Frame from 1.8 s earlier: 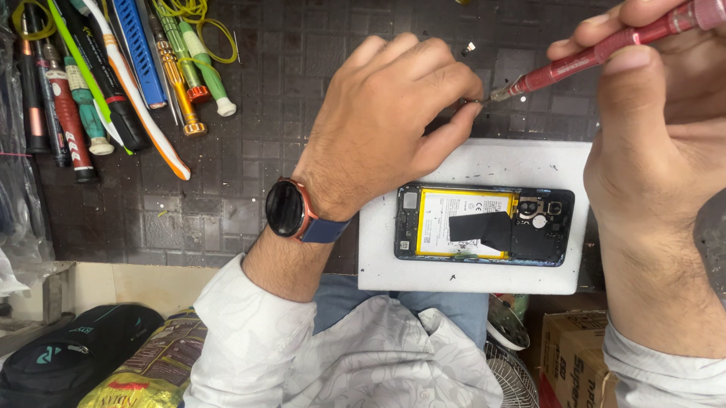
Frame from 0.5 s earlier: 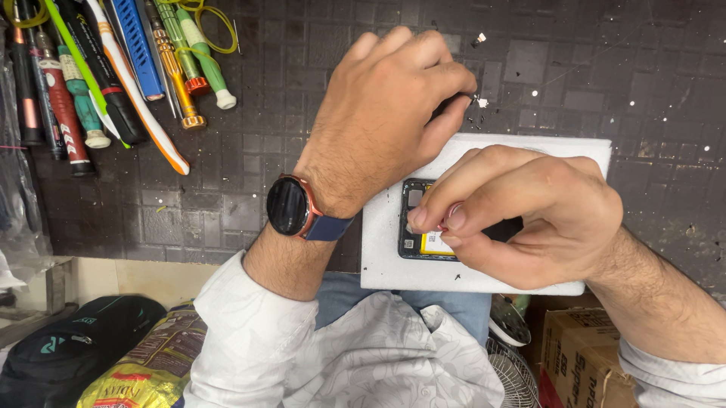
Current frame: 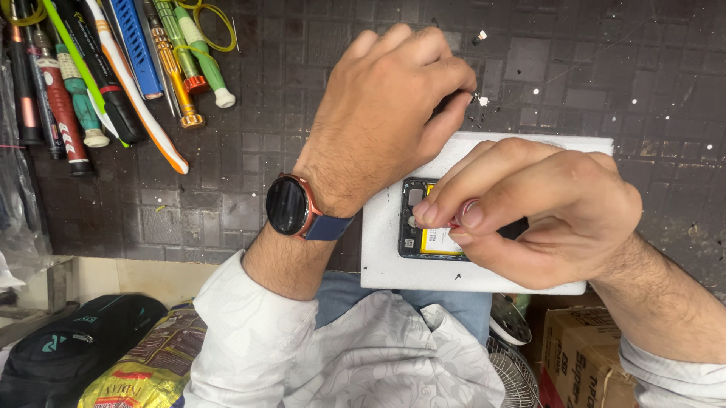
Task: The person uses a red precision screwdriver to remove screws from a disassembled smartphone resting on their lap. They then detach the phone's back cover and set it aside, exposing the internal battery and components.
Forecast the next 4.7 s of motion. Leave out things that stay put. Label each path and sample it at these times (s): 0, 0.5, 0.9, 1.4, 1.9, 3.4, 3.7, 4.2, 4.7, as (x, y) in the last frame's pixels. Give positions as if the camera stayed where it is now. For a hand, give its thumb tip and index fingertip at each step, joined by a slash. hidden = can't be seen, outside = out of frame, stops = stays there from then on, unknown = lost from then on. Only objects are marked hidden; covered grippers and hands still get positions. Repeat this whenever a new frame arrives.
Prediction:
red precision screwdriver: (458, 216) (460, 219) (451, 222) (441, 238) (446, 243) (442, 247) (548, 181) (562, 49) (564, 51)
right hand: (454, 228)/(474, 211) (459, 231)/(475, 213) (452, 234)/(460, 223) (439, 254)/(455, 236) (443, 251)/(460, 253) (439, 257)/(454, 265) (522, 173)/(546, 154) (597, 68)/(606, 46) (593, 69)/(605, 48)

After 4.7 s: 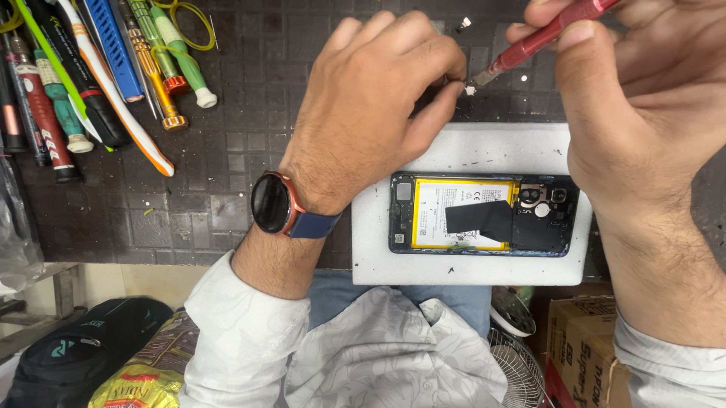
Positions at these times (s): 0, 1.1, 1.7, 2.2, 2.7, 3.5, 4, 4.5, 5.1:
red precision screwdriver: (544, 36) (547, 82) (420, 225) (425, 222) (425, 226) (425, 229) (421, 243) (418, 260) (481, 200)
right hand: (575, 53)/(586, 31) (533, 88)/(546, 57) (430, 238)/(427, 227) (443, 241)/(441, 226) (440, 242)/(439, 226) (441, 240)/(437, 228) (429, 259)/(433, 252) (412, 280)/(422, 269) (480, 208)/(493, 173)

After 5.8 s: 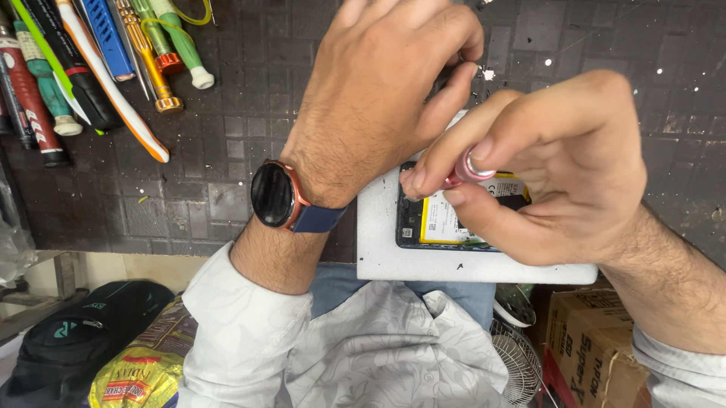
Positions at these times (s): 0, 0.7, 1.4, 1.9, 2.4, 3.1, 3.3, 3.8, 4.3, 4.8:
red precision screwdriver: (463, 171) (441, 207) (441, 208) (441, 210) (625, 27) (473, 138) (477, 146) (458, 169) (462, 168) (461, 177)
left hand: (469, 67)/(458, 55) (459, 65)/(459, 54) (455, 65)/(453, 59) (455, 62)/(453, 56) (465, 55)/(461, 40) (466, 59)/(458, 45) (464, 58)/(456, 47) stops
right hand: (463, 176)/(490, 131) (439, 220)/(462, 217) (430, 219)/(450, 245) (432, 228)/(453, 212) (613, 33)/outside (462, 148)/(527, 90) (470, 151)/(520, 103) (447, 198)/(463, 146) (453, 197)/(467, 147) (451, 199)/(468, 158)

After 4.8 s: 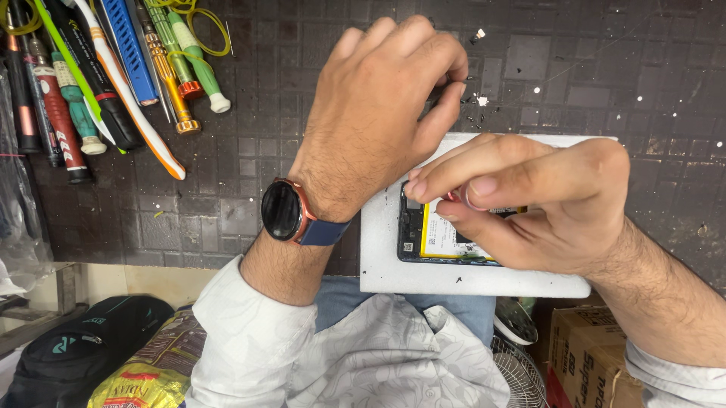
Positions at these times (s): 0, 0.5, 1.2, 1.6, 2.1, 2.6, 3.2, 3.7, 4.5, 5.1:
red precision screwdriver: (458, 196) (453, 217) (445, 210) (446, 205) (448, 204) (459, 179) (592, 24) (587, 26) (456, 164) (482, 124)
left hand: (456, 85)/(449, 76) (458, 87)/(451, 78) (455, 88)/(449, 80) (455, 88)/(449, 80) (456, 89)/(447, 81) (456, 93)/(448, 81) (463, 108)/(462, 75) (460, 97)/(457, 85) (447, 77)/(436, 69) (446, 74)/(435, 64)
right hand: (450, 216)/(464, 179) (432, 230)/(458, 212) (427, 230)/(445, 227) (434, 228)/(470, 218) (444, 215)/(464, 202) (468, 185)/(489, 156) (604, 48)/(623, 30) (596, 56)/(625, 34) (464, 170)/(508, 114) (491, 108)/(551, 41)

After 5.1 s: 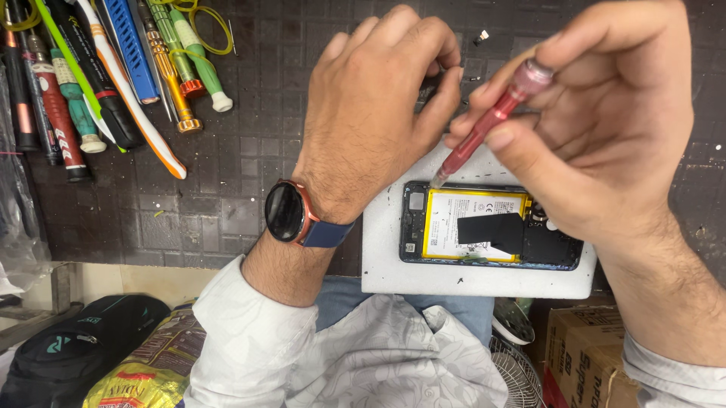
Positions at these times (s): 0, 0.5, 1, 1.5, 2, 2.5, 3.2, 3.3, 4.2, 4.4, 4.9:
red precision screwdriver: (489, 122) (469, 145) (479, 150) (470, 180) (458, 176) (460, 183) (491, 158) (533, 110) (557, 48) (551, 40) (560, 47)
left hand: (454, 75)/(443, 65) (453, 61)/(441, 54) (449, 68)/(442, 57) (453, 65)/(439, 60) (456, 69)/(441, 61) (455, 67)/(441, 63) (449, 54)/(442, 49) (444, 46)/(442, 39) (493, 78)/(480, 60) (486, 62)/(485, 45) (472, 76)/(472, 65)
right hand: (498, 107)/(557, 43) (480, 118)/(479, 100) (484, 113)/(496, 127) (481, 148)/(477, 165) (468, 143)/(467, 151) (475, 144)/(469, 156) (531, 97)/(516, 123) (582, 51)/(561, 84) (628, 20)/(614, 79) (635, 19)/(615, 80) (638, 31)/(623, 85)

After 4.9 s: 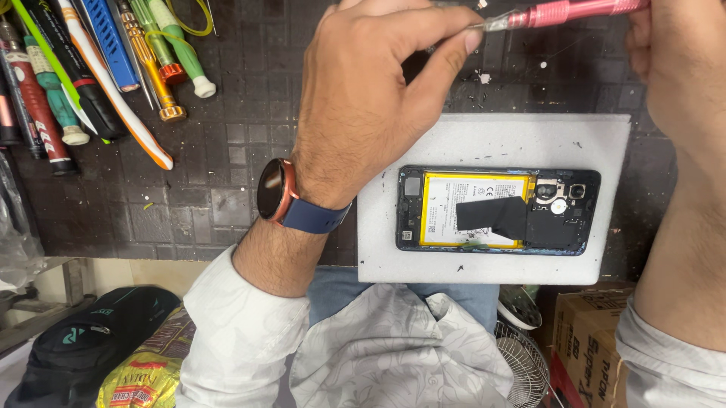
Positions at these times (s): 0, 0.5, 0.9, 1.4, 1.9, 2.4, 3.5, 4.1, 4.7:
red precision screwdriver: (569, 11) (566, 8) hidden hidden hidden hidden hidden (615, 141) (587, 139)
left hand: (466, 49)/(466, 36) (465, 50)/(467, 33) (452, 49)/(468, 24) (440, 44)/(466, 7) (456, 32)/(453, 13) (454, 39)/(452, 18) (510, 98)/(505, 79) (483, 79)/(477, 71) (482, 81)/(476, 73)
right hand: outside/(640, 51) outside/(646, 55) (681, 3)/(657, 59) (707, 6)/(662, 56) (700, 11)/(673, 61) (686, 31)/(669, 63) (655, 64)/(638, 70) (651, 107)/(632, 112) (620, 91)/(599, 104)

